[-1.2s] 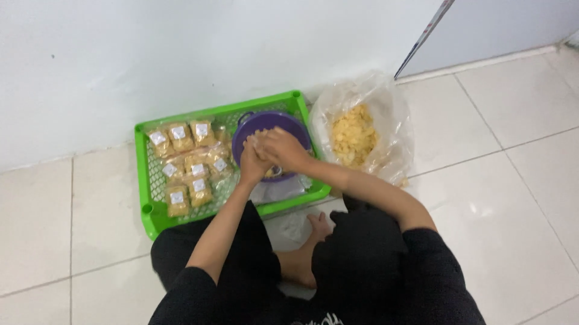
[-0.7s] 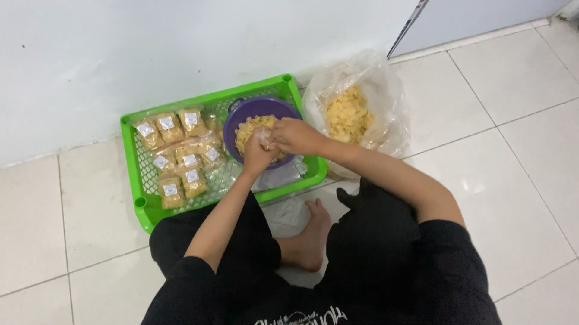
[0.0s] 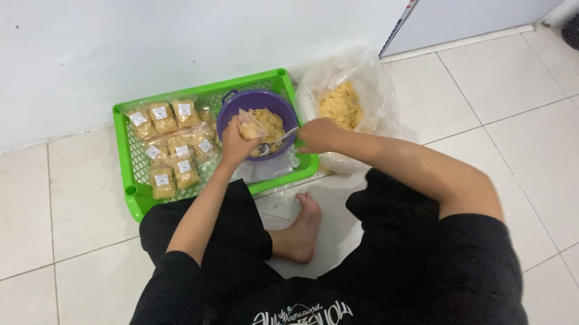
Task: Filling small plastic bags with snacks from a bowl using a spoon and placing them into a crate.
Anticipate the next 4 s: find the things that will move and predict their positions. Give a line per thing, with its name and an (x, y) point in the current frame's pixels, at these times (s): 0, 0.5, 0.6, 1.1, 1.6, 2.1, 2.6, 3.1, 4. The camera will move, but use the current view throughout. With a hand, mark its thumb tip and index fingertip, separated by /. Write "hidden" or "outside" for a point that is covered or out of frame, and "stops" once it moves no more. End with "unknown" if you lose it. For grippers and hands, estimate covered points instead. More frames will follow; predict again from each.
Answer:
small clear snack bag: (251, 127) (239, 140) (240, 142) (236, 150) (230, 142) (233, 144) (234, 145) (228, 147) (240, 146)
metal spoon: (278, 141) (268, 145) (266, 145) (275, 131) (276, 143) (283, 127) (276, 140) (275, 151) (281, 144)
left hand: (263, 139)/(246, 120) (255, 142)/(238, 130) (256, 146)/(239, 133) (244, 145)/(238, 140) (246, 138)/(233, 134) (252, 144)/(239, 133) (250, 146)/(234, 134) (243, 144)/(229, 133) (250, 143)/(244, 135)
right hand: (298, 153)/(308, 142) (277, 129)/(279, 127) (274, 131)/(278, 131) (275, 131)/(277, 135) (291, 137)/(285, 140) (302, 124)/(291, 123) (279, 137)/(281, 139) (292, 144)/(285, 147) (282, 140)/(285, 152)

